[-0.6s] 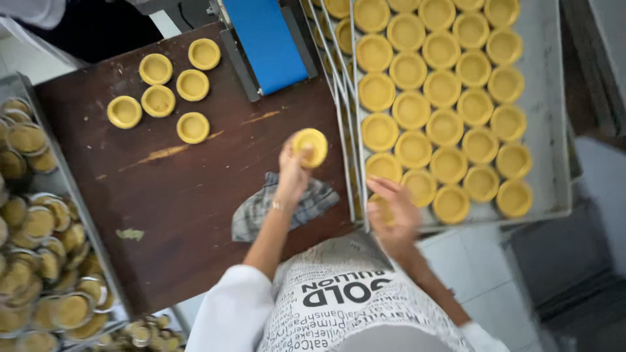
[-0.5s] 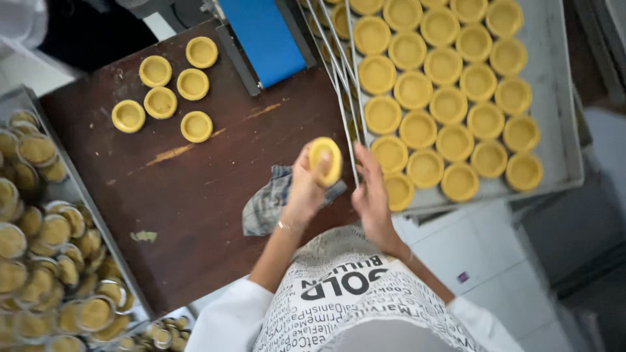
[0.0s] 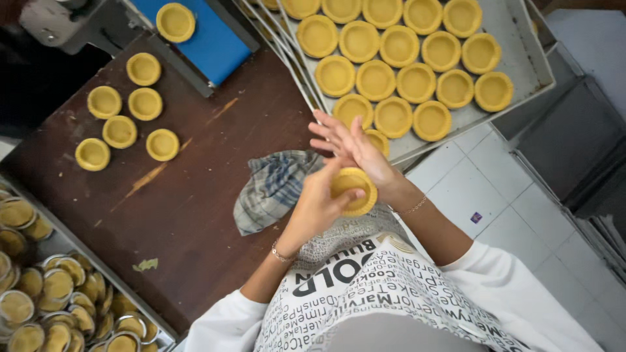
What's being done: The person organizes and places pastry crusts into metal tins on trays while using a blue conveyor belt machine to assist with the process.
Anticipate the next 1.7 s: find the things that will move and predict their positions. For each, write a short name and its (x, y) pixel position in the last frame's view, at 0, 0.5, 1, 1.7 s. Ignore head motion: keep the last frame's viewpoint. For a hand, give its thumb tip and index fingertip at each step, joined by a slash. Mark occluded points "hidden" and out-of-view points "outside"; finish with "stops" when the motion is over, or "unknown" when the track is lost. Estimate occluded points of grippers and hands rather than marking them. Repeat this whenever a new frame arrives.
yellow pastry crust in tin: (354, 191) (431, 139) (521, 67) (517, 67)
left hand: (364, 190)/(357, 160) (434, 139)/(430, 111) (434, 79)/(418, 64) (238, 135)/(224, 140)
right hand: (363, 116)/(317, 111) (422, 67)/(381, 75) (532, 28)/(513, 44) (521, 67)/(507, 61)

